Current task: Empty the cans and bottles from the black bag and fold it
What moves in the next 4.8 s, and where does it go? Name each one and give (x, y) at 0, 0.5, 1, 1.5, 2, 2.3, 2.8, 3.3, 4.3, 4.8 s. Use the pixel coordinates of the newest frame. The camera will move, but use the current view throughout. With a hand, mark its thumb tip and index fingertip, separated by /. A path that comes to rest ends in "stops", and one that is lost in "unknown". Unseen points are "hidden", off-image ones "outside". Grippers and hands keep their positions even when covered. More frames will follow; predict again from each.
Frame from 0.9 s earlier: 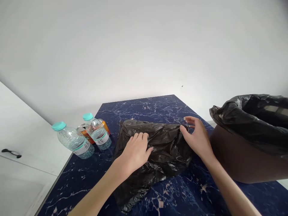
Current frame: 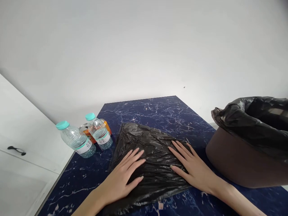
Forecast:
black plastic bag: (151, 167) (154, 179) (153, 183) (146, 168) (152, 163) (145, 158) (146, 153) (147, 152) (152, 169) (159, 170)
right hand: (173, 168)/(168, 147) (185, 196)/(177, 164) (198, 208)/(183, 195) (184, 165)/(184, 173) (156, 169)/(153, 151) (155, 154)/(150, 141) (164, 138)/(159, 132) (151, 168)/(142, 159) (161, 148)/(153, 159) (178, 169)/(160, 147)

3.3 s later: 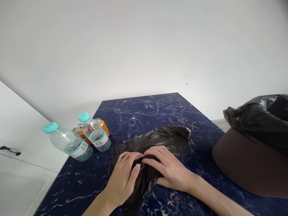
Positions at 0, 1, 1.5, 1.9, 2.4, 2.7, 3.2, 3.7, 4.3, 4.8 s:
black plastic bag: (148, 156) (155, 176) (163, 177) (163, 175) (151, 165) (151, 171) (157, 163) (154, 162) (160, 153) (166, 143)
left hand: (137, 165)/(143, 157) (145, 187)/(147, 161) unknown
right hand: (153, 173)/(143, 164) (165, 152)/(155, 164) (186, 178)/(163, 150) (172, 152)/(169, 150) (173, 159)/(159, 141) (185, 178)/(165, 128) (169, 145)/(167, 137) (157, 162)/(149, 146) (153, 156)/(150, 140) (151, 160)/(147, 147)

